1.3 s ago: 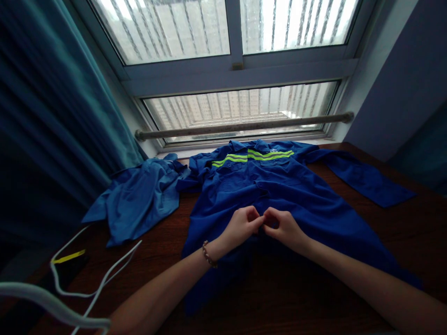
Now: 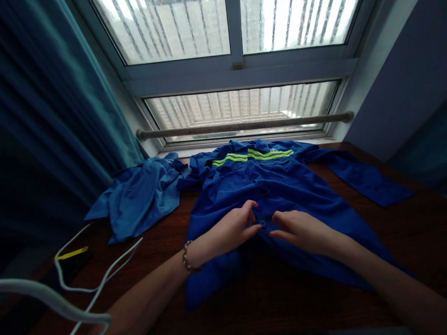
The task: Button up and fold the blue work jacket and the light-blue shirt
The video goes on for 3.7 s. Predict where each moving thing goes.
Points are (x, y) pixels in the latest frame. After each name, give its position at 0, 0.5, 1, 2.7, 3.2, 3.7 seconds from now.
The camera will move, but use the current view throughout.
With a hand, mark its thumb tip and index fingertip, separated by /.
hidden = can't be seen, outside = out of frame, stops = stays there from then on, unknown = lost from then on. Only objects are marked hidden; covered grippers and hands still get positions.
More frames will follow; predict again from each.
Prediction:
dark blue work jacket: (264, 195) (260, 206) (268, 221) (286, 217) (288, 219) (309, 214)
left hand: (260, 230)/(262, 211) (184, 298)/(201, 271) (189, 299)/(202, 271) (210, 171)/(202, 168) (246, 181)/(241, 174) (256, 157)/(267, 157)
right hand: (274, 235)/(275, 229) (383, 275)/(369, 258) (370, 230)/(358, 222) unknown

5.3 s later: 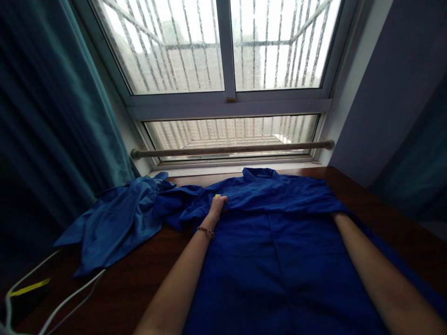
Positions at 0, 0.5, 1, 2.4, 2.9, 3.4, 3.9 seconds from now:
left hand: (227, 199)/(226, 197) (220, 201)/(221, 187) (198, 195)/(200, 186) (246, 217)/(252, 187) (218, 190)/(221, 184) (215, 187)/(214, 185) (243, 196)/(235, 190)

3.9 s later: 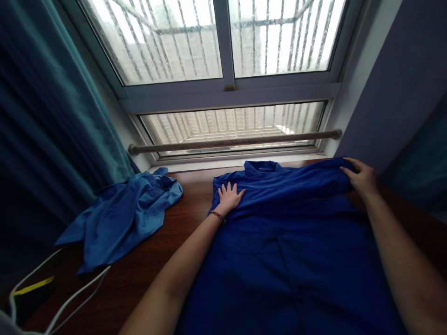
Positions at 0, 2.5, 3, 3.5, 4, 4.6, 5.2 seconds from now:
dark blue work jacket: (279, 236) (281, 246) (276, 232) (277, 235) (279, 240) (281, 241) (282, 237)
left hand: (245, 190)/(236, 184) (193, 271)/(203, 270) (184, 243)/(188, 237) (178, 291)/(190, 267) (197, 271)/(193, 282) (255, 257)/(246, 256) (269, 264)/(264, 231)
right hand: (340, 170)/(343, 161) (374, 251)/(371, 251) (360, 214)/(350, 208) (394, 269)/(367, 233) unknown

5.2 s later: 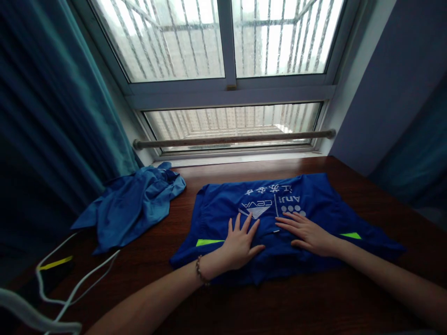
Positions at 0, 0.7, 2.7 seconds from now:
dark blue work jacket: (276, 221) (297, 224) (340, 186)
light-blue shirt: (133, 204) (133, 204) (200, 229)
left hand: (264, 243)/(261, 216) (248, 224)/(249, 201) (254, 231)/(260, 227)
right hand: (292, 245)/(278, 223) (257, 257)/(248, 231) (315, 187)/(317, 180)

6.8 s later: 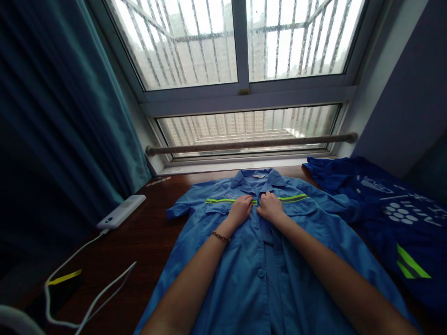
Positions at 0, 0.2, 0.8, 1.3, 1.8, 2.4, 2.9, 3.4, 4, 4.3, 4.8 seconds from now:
left hand: (252, 204)/(255, 199) (252, 204)/(256, 199) (258, 201)/(256, 199) (256, 197)/(256, 197) (256, 198)/(254, 197) (255, 195)/(253, 197) (254, 196)/(251, 194) (253, 198)/(250, 193) (252, 201)/(249, 192) (255, 201)/(250, 193) (256, 199)/(250, 191)
right hand: (261, 205)/(263, 200) (264, 202)/(263, 200) (263, 193)/(261, 194) (258, 196)/(254, 196) (259, 196)/(255, 196) (257, 199)/(251, 200) (259, 198)/(256, 196) stops

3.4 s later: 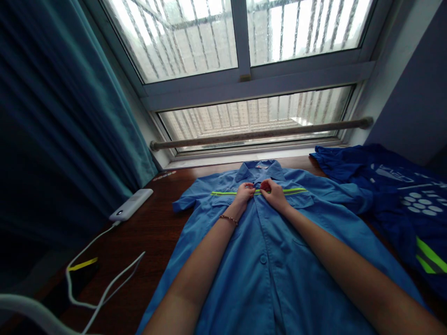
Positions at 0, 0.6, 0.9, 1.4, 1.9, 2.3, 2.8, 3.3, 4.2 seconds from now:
left hand: (257, 190)/(253, 185) (256, 193)/(252, 184) (259, 192)/(253, 184) (260, 191)/(254, 183) (255, 184)/(256, 177) (258, 199)/(263, 193) (258, 208)/(258, 204) (263, 203)/(262, 201) (262, 196)/(258, 198)
right hand: (262, 190)/(260, 186) (260, 188)/(257, 186) (263, 187)/(259, 186) (263, 188)/(259, 184) (259, 210)/(266, 205) (262, 203)/(266, 204) (267, 200)/(264, 202) (265, 198)/(257, 198) (261, 200)/(263, 201)

